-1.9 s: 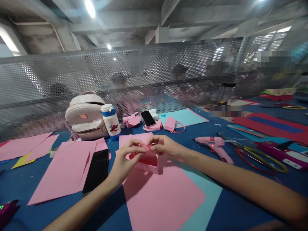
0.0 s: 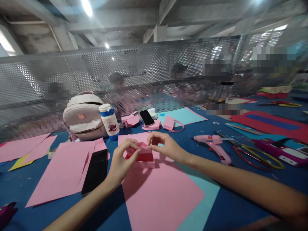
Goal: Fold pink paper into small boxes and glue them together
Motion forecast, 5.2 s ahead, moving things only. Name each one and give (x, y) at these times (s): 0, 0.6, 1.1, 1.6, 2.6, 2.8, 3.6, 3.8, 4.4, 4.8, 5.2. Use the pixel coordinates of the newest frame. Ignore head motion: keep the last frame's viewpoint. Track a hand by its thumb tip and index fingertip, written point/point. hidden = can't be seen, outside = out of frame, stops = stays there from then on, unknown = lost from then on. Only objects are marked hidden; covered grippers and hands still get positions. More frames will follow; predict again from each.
folded pink paper box: (143, 156) (143, 158) (144, 159) (143, 158) (148, 154) (154, 160) (154, 168) (155, 167) (153, 171) (153, 171) (153, 165)
left hand: (140, 148)/(138, 152) (139, 148)/(138, 153) (142, 149)/(140, 146) (139, 149)/(142, 150) (143, 136)/(147, 141) (142, 143)/(145, 138) (149, 144)/(150, 149) (147, 141)/(145, 154) (149, 152)/(140, 160) (149, 154)/(139, 162) (148, 155)/(141, 160)
right hand: (146, 147)/(149, 146) (147, 148)/(146, 150) (147, 149)/(146, 152) (146, 148)/(146, 148) (153, 145)/(156, 147) (159, 145)/(162, 147) (150, 142)/(153, 145) (151, 142)/(154, 144) (152, 148)/(156, 151) (151, 149)/(154, 151) (154, 143)/(158, 148)

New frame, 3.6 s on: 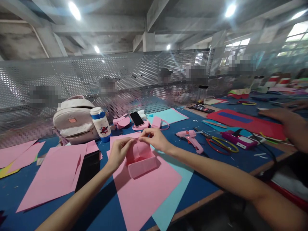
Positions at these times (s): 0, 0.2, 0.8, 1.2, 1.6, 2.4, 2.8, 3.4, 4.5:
folded pink paper box: (141, 159) (142, 159) (141, 163) (141, 164) (141, 159) (138, 154) (139, 156) (129, 147) (128, 149)
pink hot glue gun: (189, 137) (189, 137) (189, 137) (189, 137) (189, 137) (189, 137) (189, 136) (164, 140) (157, 145)
left hand: (136, 139)/(138, 145) (134, 137)/(134, 149) (137, 147)/(130, 156) (137, 149)/(129, 157) (137, 150)/(131, 155) (129, 147)/(131, 153) (127, 151)/(132, 146) (119, 147)/(126, 140) (121, 147)/(127, 141)
right hand: (138, 138)/(140, 141) (139, 138)/(142, 140) (140, 144)/(144, 147) (140, 145)/(143, 147) (142, 140)/(145, 144) (180, 147)/(186, 153) (189, 144)/(193, 144) (159, 147)/(165, 160) (152, 153)/(162, 166)

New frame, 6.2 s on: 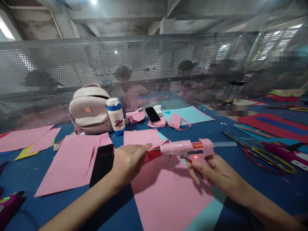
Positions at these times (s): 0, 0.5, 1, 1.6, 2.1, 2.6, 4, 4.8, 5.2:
folded pink paper box: (153, 155) (153, 154) (153, 153) (153, 153) (153, 152) (153, 152) (152, 151) (147, 145) (147, 144)
pink hot glue gun: (193, 151) (196, 150) (202, 148) (208, 147) (208, 149) (207, 147) (209, 141) (205, 135) (209, 137)
left hand: (145, 149)/(152, 145) (145, 150)/(151, 145) (144, 149)/(150, 145) (143, 149)/(150, 144) (143, 148)/(150, 144) (143, 149)/(150, 144) (142, 148)/(149, 144) (138, 140)/(142, 139) (138, 141)/(143, 140)
right hand: (190, 160)/(197, 182) (194, 159)/(202, 183) (199, 158)/(205, 180) (204, 157)/(211, 180) (204, 160)/(212, 182) (202, 157)/(210, 180) (202, 149)/(199, 165) (203, 136)/(205, 146) (226, 136)/(227, 134)

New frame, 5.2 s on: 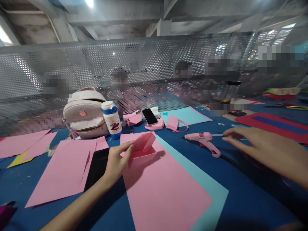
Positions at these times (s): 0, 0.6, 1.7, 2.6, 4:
folded pink paper box: (142, 148) (143, 151) (143, 155) (144, 156) (145, 158)
left hand: (132, 145)/(137, 144) (133, 147)/(139, 144) (133, 149)/(134, 150) (136, 153)/(136, 151) (137, 155)/(138, 154)
right hand: (221, 138)/(222, 136) (148, 141)/(145, 138) (144, 143)/(147, 144) (144, 148)/(145, 149) (143, 152)/(143, 154)

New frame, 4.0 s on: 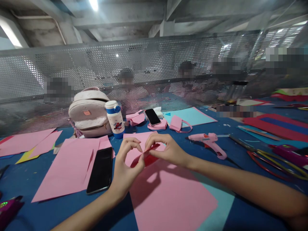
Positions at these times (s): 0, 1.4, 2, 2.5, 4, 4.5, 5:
left hand: (141, 154)/(142, 153) (137, 150)/(138, 150) stops
right hand: (147, 151)/(147, 153) (148, 144)/(150, 145) (149, 141)/(150, 142) (149, 141)/(150, 142) (151, 141)/(151, 142) (151, 141)/(152, 142) (152, 143)/(153, 146)

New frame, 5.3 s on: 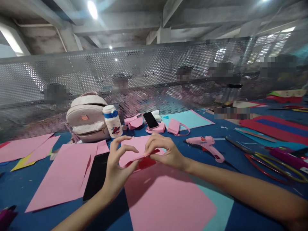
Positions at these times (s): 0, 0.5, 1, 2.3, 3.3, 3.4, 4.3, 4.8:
left hand: (138, 154)/(137, 154) (138, 156)/(139, 159) (137, 155)/(139, 158) (137, 155)/(141, 155) (135, 151)/(135, 155) (136, 151)/(135, 155) (139, 155)/(140, 159) (139, 156)/(141, 158)
right hand: (145, 154)/(146, 158) (143, 156)/(144, 159) (144, 155)/(145, 159) (144, 153)/(145, 156) (146, 148)/(147, 151) (146, 148)/(148, 151) (144, 154)/(144, 158) (143, 155)/(144, 159)

